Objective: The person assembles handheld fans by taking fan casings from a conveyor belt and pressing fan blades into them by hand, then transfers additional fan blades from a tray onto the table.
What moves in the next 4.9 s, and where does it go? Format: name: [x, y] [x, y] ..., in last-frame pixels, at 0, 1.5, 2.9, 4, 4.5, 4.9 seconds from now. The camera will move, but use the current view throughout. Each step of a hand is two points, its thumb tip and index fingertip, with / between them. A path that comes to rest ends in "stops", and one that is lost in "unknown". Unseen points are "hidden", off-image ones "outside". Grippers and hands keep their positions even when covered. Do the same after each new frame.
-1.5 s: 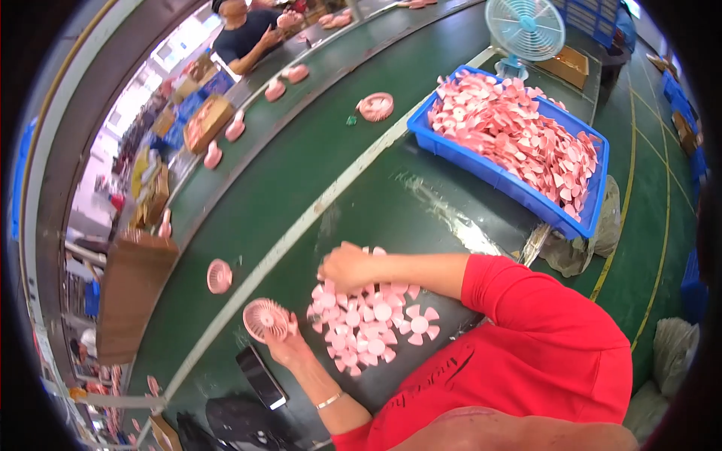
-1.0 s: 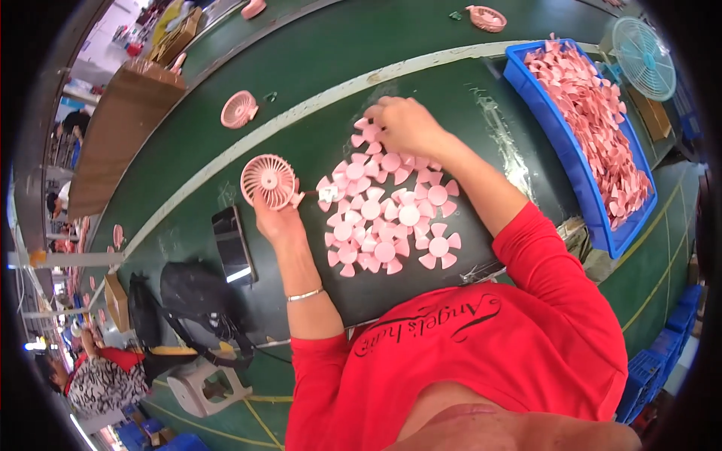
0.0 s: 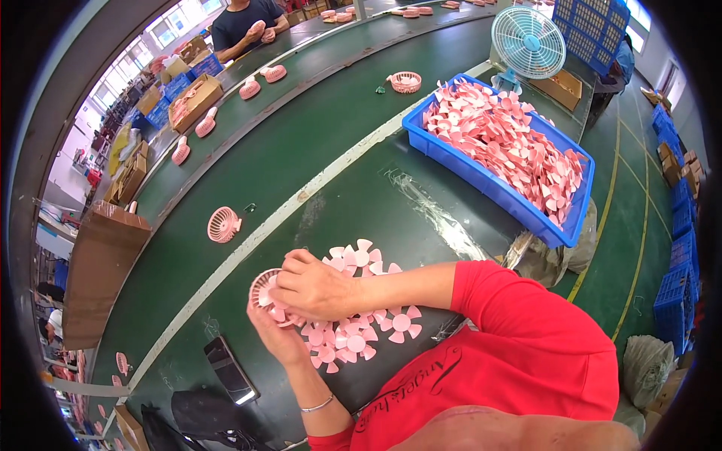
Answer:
pink round fan casing: [272, 294] [402, 71] stops
pink round fan casing: [223, 224] [223, 224] [218, 336] [285, 289] [273, 308] [271, 311]
pink fan blade: hidden hidden [300, 265] [292, 281] [278, 304] [272, 310]
left hand: [252, 309]/[256, 289] [265, 298]/[262, 293] [229, 312]/[228, 305] [289, 283]/[276, 277] [287, 295]/[273, 291] [282, 300]/[267, 292]
right hand: [285, 303]/[282, 291] [326, 187]/[323, 170] [309, 265]/[292, 256] [299, 284]/[283, 262] [291, 301]/[291, 278] [284, 309]/[288, 285]

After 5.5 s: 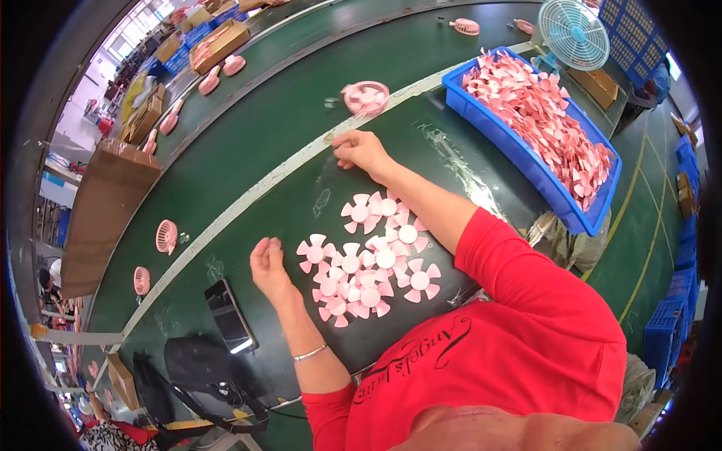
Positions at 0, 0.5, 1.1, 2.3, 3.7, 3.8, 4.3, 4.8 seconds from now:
pink round fan casing: [167, 236] [167, 236] [167, 236] [167, 236] [167, 236] [167, 236] [258, 142] [266, 244]
pink fan blade: [420, 281] [420, 281] [420, 281] [423, 273] [364, 172] [359, 171] [357, 169] [328, 189]
left hand: [272, 244]/[264, 239] [299, 236]/[295, 232] [300, 231]/[297, 227] [295, 228]/[291, 226] [267, 215]/[263, 211] [261, 193]/[257, 191] [265, 151]/[265, 153] [260, 233]/[275, 222]
right hand: [335, 153]/[334, 145] [330, 159]/[329, 154] [335, 251]/[318, 240] [428, 261]/[417, 247] [366, 173]/[357, 160] [365, 176]/[356, 161] [367, 174]/[360, 158] [342, 193]/[324, 177]

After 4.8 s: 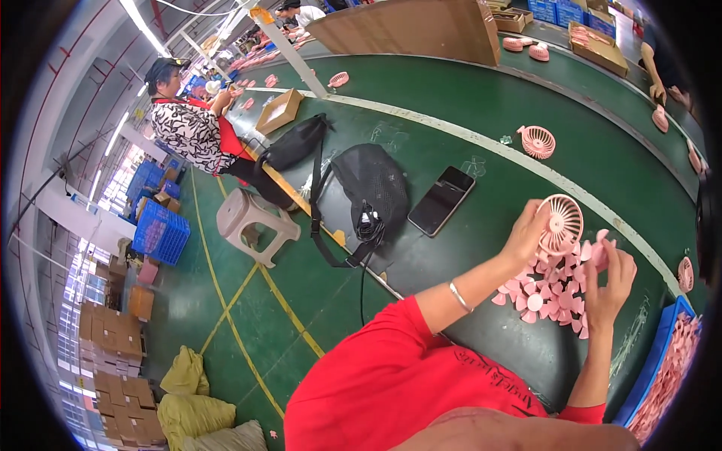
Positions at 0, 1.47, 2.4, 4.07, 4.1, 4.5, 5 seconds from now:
pink round fan casing: [558, 223] [678, 313] stops
pink round fan casing: [537, 141] [537, 141] [587, 188] [519, 324] [517, 323] [602, 252] [630, 224]
pink fan blade: [598, 250] [685, 289] [685, 289] [685, 289] [685, 289] hidden hidden
pink fan blade: [584, 319] [584, 319] [595, 311] [524, 318] [524, 317] [603, 251] [630, 224]
left hand: [544, 205]/[551, 212] [590, 228]/[586, 220] [566, 168]/[563, 168] [540, 307]/[545, 285] [541, 307]/[545, 284] [548, 225]/[541, 205] [533, 222]/[532, 217]
right hand: [596, 262]/[605, 243] [627, 287]/[635, 281] [590, 318]/[590, 305] [535, 308]/[558, 292] [536, 306]/[559, 291] [606, 258]/[614, 248] [579, 271]/[587, 260]

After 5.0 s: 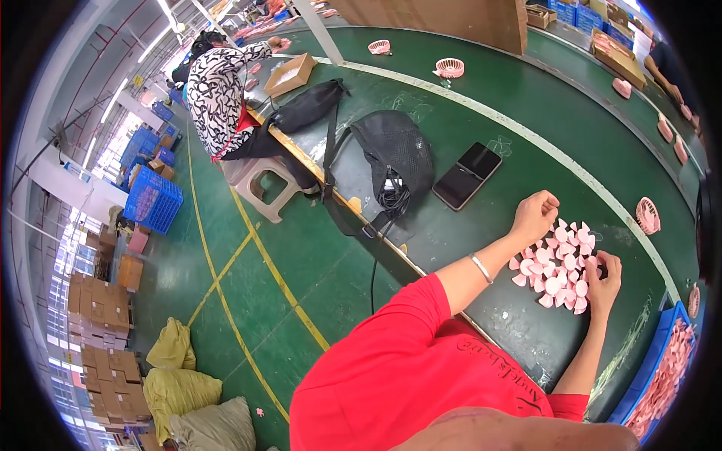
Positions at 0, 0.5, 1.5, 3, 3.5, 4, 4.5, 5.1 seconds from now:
pink round fan casing: [449, 68] [449, 68] [449, 68] [449, 68] [449, 68] [449, 68] [449, 68] [571, 140]
pink fan blade: [593, 268] [597, 267] [616, 265] [603, 260] [606, 259] [603, 271] [603, 261] [601, 253]
right hand: [592, 264]/[600, 254] [597, 262]/[604, 259] [617, 264]/[625, 261] [604, 264]/[611, 263] [609, 262]/[615, 262] [604, 271]/[610, 268] [604, 264]/[612, 261] [595, 259]/[605, 263]

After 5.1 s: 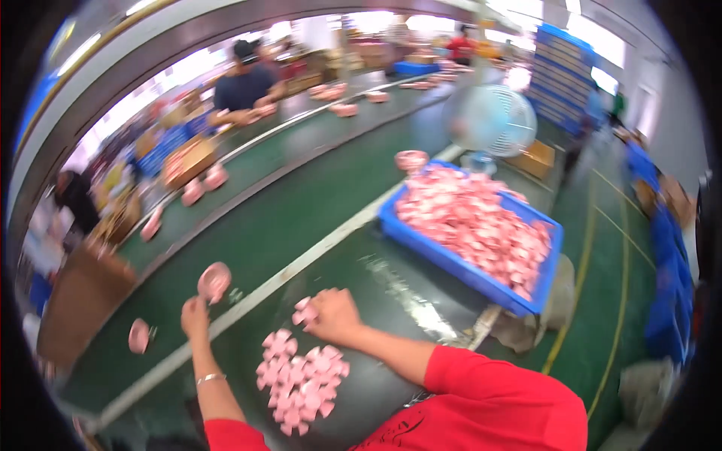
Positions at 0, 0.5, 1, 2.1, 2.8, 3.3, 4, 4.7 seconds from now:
pink round fan casing: [214, 282] [211, 271] [239, 361] [324, 368] [284, 301] stops
pink round fan casing: [139, 335] [139, 335] [139, 335] [139, 335] [139, 335] [139, 335] [139, 335] [230, 264]
pink fan blade: [307, 312] [330, 300] [353, 342] [348, 366] [284, 301] stops
pink fan blade: hidden hidden hidden hidden [334, 342] [334, 344] [321, 309] [313, 311]
left hand: [199, 295]/[199, 297] [205, 280]/[207, 279] [218, 363]/[208, 349] [286, 366]/[271, 357] [246, 367]/[232, 360] [258, 364]/[251, 359] [223, 314]/[219, 313] [227, 277]/[228, 274]
right hand: [310, 323]/[316, 311] [304, 320]/[306, 309] [287, 346]/[288, 333] [287, 375]/[280, 351] [316, 294]/[319, 275] [331, 351]/[326, 330] [320, 311]/[314, 290] [311, 323]/[310, 307]

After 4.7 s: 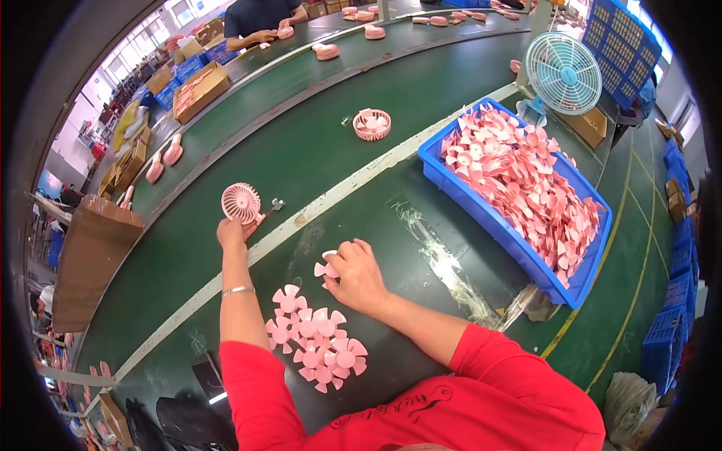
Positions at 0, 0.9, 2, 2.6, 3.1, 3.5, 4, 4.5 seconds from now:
pink round fan casing: [240, 203] [247, 422] [281, 395] [233, 303] stops
pink fan blade: [329, 268] [289, 357] [295, 377] [232, 303] stops
pink fan blade: hidden hidden hidden hidden [337, 308] [331, 307] [340, 249] [342, 250]
left hand: [237, 218]/[239, 214] [285, 327]/[280, 312] [319, 332]/[300, 323] [267, 320]/[251, 311] [323, 310]/[303, 293] [313, 311]/[295, 298] [315, 298]/[288, 282] [320, 303]/[307, 293]
right hand: [328, 277]/[327, 259] [318, 326]/[302, 316] [329, 324]/[327, 307] [337, 253]/[331, 239] [336, 309]/[322, 298] [338, 310]/[323, 301] [341, 256]/[337, 242] [345, 257]/[340, 241]

